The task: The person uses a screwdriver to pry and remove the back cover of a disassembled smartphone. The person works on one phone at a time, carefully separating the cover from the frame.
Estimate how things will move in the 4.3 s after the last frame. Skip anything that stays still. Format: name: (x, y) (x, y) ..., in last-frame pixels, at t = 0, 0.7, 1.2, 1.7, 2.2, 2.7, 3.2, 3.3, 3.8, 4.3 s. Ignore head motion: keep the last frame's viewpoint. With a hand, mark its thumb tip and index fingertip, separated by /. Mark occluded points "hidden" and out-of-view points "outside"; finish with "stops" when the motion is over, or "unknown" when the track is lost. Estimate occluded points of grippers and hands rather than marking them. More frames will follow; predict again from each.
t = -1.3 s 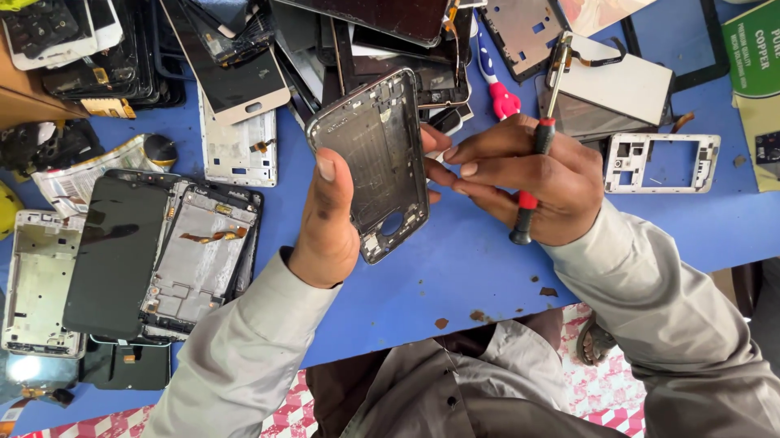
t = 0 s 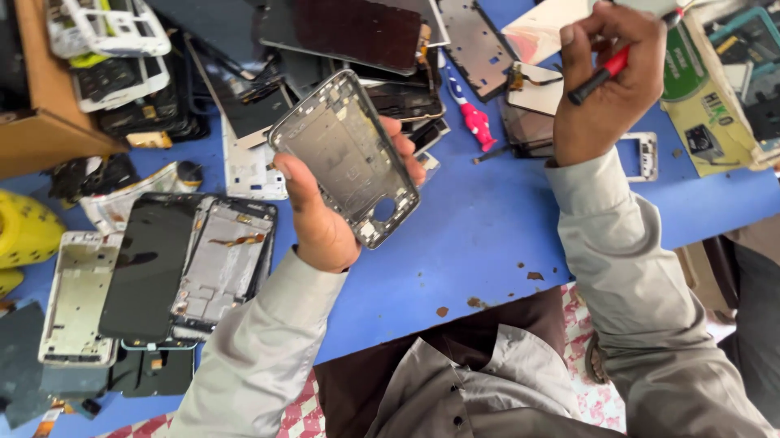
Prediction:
dark gray phone back cover: (346, 158) (344, 162) (363, 161) (372, 160) (386, 171) (386, 170) (395, 179) (396, 178) (430, 127) (420, 136)
red and black screwdriver: (634, 51) (494, 133) (482, 152) (498, 145) (495, 146) (498, 142) (486, 137) (484, 134) (512, 105) (470, 178)
left hand: (271, 171)/(387, 136) (245, 186)/(387, 125) (301, 152)/(351, 128) (310, 159)/(371, 144) (330, 162)/(386, 155) (332, 165)/(388, 151) (326, 153)/(396, 142) (326, 144)/(396, 131) (426, 177)/(429, 124) (402, 189)/(399, 86)
right hand: (572, 19)/(597, 16) (427, 162)/(444, 127) (417, 173)/(437, 144) (430, 174)/(442, 147) (429, 174)/(449, 145) (433, 171)/(451, 144) (427, 166)/(446, 144) (428, 165)/(447, 139) (475, 116)/(487, 103) (475, 205)/(447, 152)

